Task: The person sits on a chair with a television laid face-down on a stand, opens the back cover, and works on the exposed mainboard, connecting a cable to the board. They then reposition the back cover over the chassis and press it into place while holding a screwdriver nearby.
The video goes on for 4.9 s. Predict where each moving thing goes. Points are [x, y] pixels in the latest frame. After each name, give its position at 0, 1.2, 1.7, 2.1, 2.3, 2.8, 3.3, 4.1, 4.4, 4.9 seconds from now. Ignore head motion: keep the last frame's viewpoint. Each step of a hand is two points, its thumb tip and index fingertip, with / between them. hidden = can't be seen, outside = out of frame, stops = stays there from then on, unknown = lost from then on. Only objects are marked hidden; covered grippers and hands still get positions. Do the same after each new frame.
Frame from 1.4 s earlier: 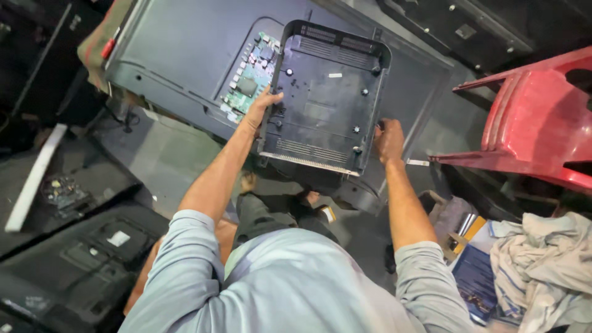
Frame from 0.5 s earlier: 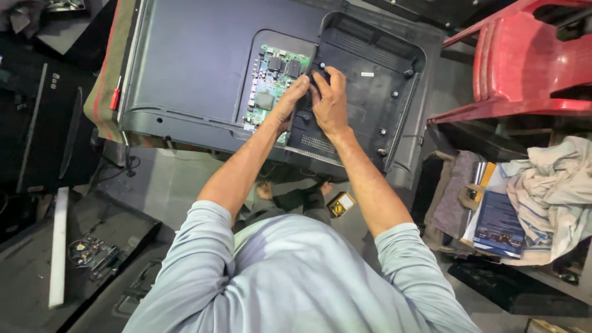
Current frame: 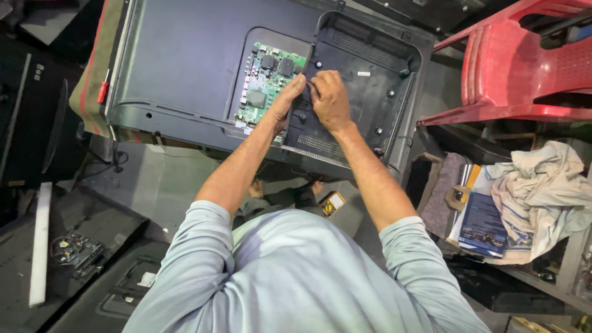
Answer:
black plastic TV back cover: [353, 93] [347, 90] [339, 90] [321, 83] [299, 79] [294, 77] [303, 79] [275, 73] [233, 65] [196, 51]
left hand: [302, 77]/[312, 73] [296, 77]/[306, 74] [289, 76]/[297, 72] [269, 72]/[282, 72] [245, 71]/[260, 72] [239, 72]/[252, 71] [251, 71]/[264, 70] [217, 64]/[230, 64] [174, 44]/[183, 35] [179, 25]/outside
right hand: [311, 88]/[313, 81] [335, 105]/[326, 92] [329, 100]/[328, 95] [362, 85]/[362, 81] [384, 100]/[384, 98] [366, 115]/[363, 117] [352, 84]/[354, 81] [372, 98]/[374, 98] [367, 120]/[370, 120] [307, 99]/[307, 99]

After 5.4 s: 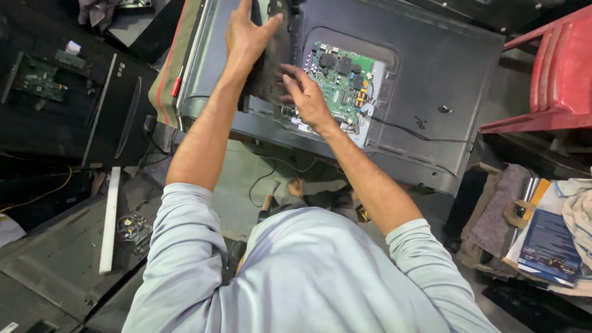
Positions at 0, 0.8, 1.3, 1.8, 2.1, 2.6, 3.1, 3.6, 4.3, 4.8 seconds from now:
black plastic TV back cover: [273, 48] [296, 33] [311, 30] [320, 46] [324, 56] [327, 61] [335, 74] [336, 78] stops
black metal mounting bracket: hidden hidden hidden hidden hidden [354, 51] [369, 73] [370, 78] [372, 83] [371, 86]
left hand: [279, 18]/outside [238, 4]/outside outside [338, 8]/outside [345, 22]/outside [362, 82]/[352, 35] [291, 77]/[275, 68] [303, 90]/[286, 81] [303, 96]/[286, 84] [301, 96]/[286, 84]
right hand: [289, 78]/[284, 66] [349, 64]/[350, 58] [363, 54]/[364, 45] outside/[331, 6] [354, 5]/[342, 13] [374, 59]/[362, 53] [382, 72]/[367, 73] [379, 73]/[365, 82] [375, 87]/[366, 93] [376, 85]/[370, 100]

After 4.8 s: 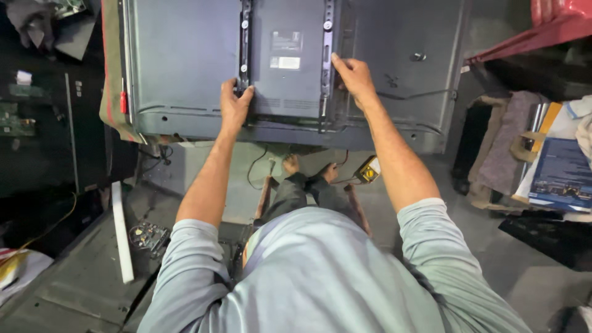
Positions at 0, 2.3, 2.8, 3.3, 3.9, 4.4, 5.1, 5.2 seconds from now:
black metal mounting bracket: [327, 51] hidden hidden [373, 129] stops
black power cable: [403, 98] [394, 113] [387, 115] [387, 116] [387, 116] [392, 109] [399, 94] [399, 94]
left hand: [255, 80]/[237, 70] [240, 81]/[236, 68] [239, 80]/[238, 63] [244, 81]/[237, 60] [231, 81]/[229, 70] [233, 74]/[232, 56] stops
right hand: [330, 50]/[329, 67] [341, 78]/[345, 70] [330, 69]/[328, 62] [320, 78]/[336, 77] [347, 59]/[348, 60] [341, 78]/[339, 73] [336, 71]/[341, 66] [338, 69]/[346, 61]

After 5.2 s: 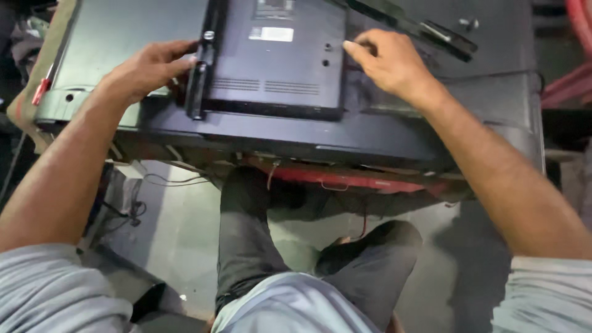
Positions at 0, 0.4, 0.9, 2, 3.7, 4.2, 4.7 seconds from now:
black plastic TV back cover: [274, 34] [292, 33] [265, 27] [185, 27] [297, 75] [299, 75] [268, 111]
left hand: [195, 62]/[200, 45] [214, 73]/[219, 32] [228, 90]/[221, 77] [228, 140]/[205, 81] unknown
right hand: [347, 48]/[359, 47] [356, 51]/[377, 29] [355, 17]/[362, 3] [225, 59]/[218, 45] [304, 97]/[343, 70] [298, 96]/[340, 62] [321, 129]/[327, 116]

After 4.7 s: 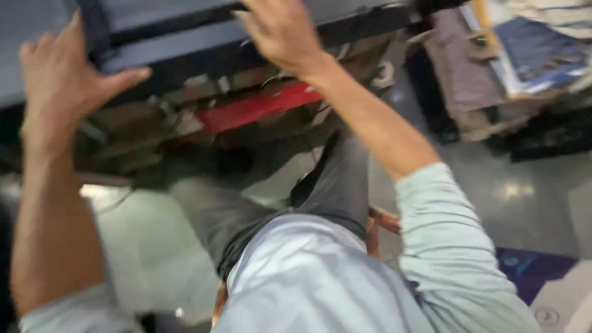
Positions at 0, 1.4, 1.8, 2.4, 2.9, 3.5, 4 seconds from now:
red-fronted wooden drawer: [259, 106] [295, 133] [283, 133] stops
left hand: [141, 82]/[77, 18] [241, 115]/[240, 114] [228, 118]/[226, 107] [256, 126]/[250, 104] [272, 116]/[271, 97] [306, 47]/[328, 8] [306, 65]/[325, 10]
right hand: [238, 17]/outside [364, 93]/[355, 86] [336, 116]/[329, 111] [304, 107]/[298, 102] [293, 105]/[296, 94] [403, 67]/[403, 70] [363, 57]/[367, 59]

